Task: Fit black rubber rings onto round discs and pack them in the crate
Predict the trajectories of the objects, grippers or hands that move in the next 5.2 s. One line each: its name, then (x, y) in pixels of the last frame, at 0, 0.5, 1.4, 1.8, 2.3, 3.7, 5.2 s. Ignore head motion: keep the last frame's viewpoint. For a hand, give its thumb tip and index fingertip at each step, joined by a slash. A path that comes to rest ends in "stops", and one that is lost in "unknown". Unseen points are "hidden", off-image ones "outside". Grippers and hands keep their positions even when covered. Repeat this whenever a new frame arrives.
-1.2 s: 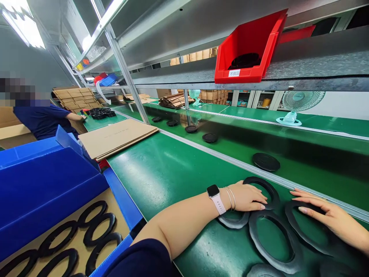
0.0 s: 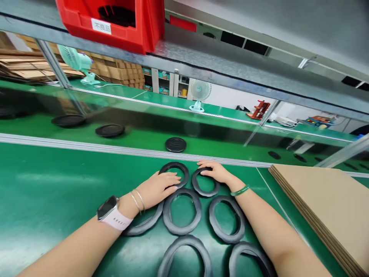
left hand: (178, 188)/(182, 184) (178, 188)/(182, 184) (166, 191)/(181, 184) (171, 190)/(181, 184) stops
right hand: (200, 174)/(198, 170) (206, 162)/(202, 162) (203, 166)/(200, 166) stops

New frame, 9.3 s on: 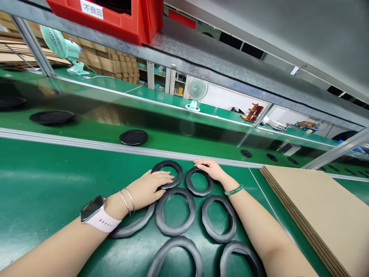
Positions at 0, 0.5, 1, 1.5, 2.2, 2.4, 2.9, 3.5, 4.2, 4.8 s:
black rubber ring: (167, 175) (167, 175) (167, 175) (167, 175) (167, 175) (167, 175) (163, 165) (171, 167) (182, 180) (178, 177)
black round disc: (246, 154) (246, 154) (246, 154) (246, 154) (246, 154) (246, 154) (246, 154) (246, 154) (243, 146) (228, 147)
right hand: (197, 166)/(194, 166) (197, 166)/(194, 166) (197, 166)/(194, 166) (200, 169)/(197, 167) (199, 170)/(196, 166) (199, 170)/(196, 167) (195, 168)/(192, 168) (237, 154)/(241, 147) (229, 152)/(230, 150) (216, 147)/(215, 148)

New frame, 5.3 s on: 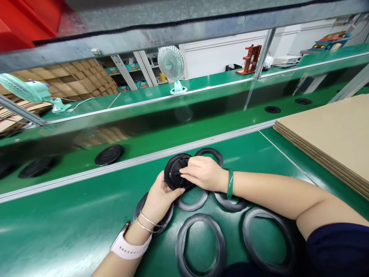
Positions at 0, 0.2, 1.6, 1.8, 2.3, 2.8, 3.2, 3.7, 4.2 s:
black rubber ring: (180, 173) (180, 173) (182, 173) (182, 173) (182, 171) (183, 178) (181, 178) (182, 177) (215, 125)
black round disc: (181, 172) (182, 171) (184, 172) (184, 172) (182, 171) (183, 178) (181, 179) (182, 178) (215, 125)
left hand: (186, 188)/(176, 170) (186, 188)/(176, 171) (187, 189)/(175, 176) (187, 189)/(175, 177) (186, 190)/(169, 171) (178, 182)/(172, 170) (176, 181)/(171, 171) (176, 180)/(169, 168) (173, 197)/(161, 207)
right hand: (183, 175)/(181, 172) (182, 176)/(182, 174) (183, 177)/(181, 173) (184, 176)/(178, 168) (187, 160)/(184, 153) (182, 172)/(184, 163) (181, 185)/(179, 164) (181, 176)/(182, 163) (213, 136)/(212, 126)

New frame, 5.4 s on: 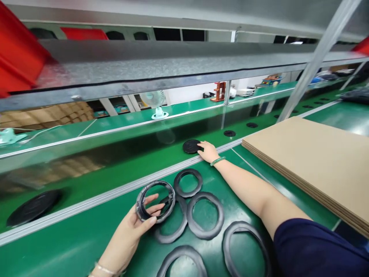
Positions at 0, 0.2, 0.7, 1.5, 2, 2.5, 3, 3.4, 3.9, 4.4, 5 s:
black rubber ring: (193, 146) (186, 150) stops
black round disc: (193, 146) (185, 150) stops
black rubber ring: (156, 202) (157, 200) (155, 199) (164, 203) (163, 202) (164, 203) (165, 203) (164, 204) (160, 202) (167, 209) (165, 212)
black round disc: (229, 133) (229, 133) (227, 134) (187, 159) (154, 206) (162, 202) (163, 202) (163, 201) (159, 201) (162, 209) (161, 212)
left hand: (158, 213)/(154, 196) (152, 205)/(155, 201) (142, 201)/(150, 202) (168, 220)/(158, 211) (169, 218)/(157, 204) (170, 220)/(158, 204) (170, 220)/(158, 205) (170, 221)/(158, 207) (168, 219)/(152, 204) (172, 225)/(156, 201) (159, 212)/(155, 203)
right hand: (199, 151)/(198, 144) (211, 145)/(210, 139) (227, 135)/(228, 132) (193, 151)/(194, 150) (165, 205)/(165, 202) (165, 208)/(167, 205) (165, 208)/(167, 206) (165, 207)/(164, 205) (168, 198)/(161, 184) (168, 195)/(172, 192) (165, 215)/(163, 196)

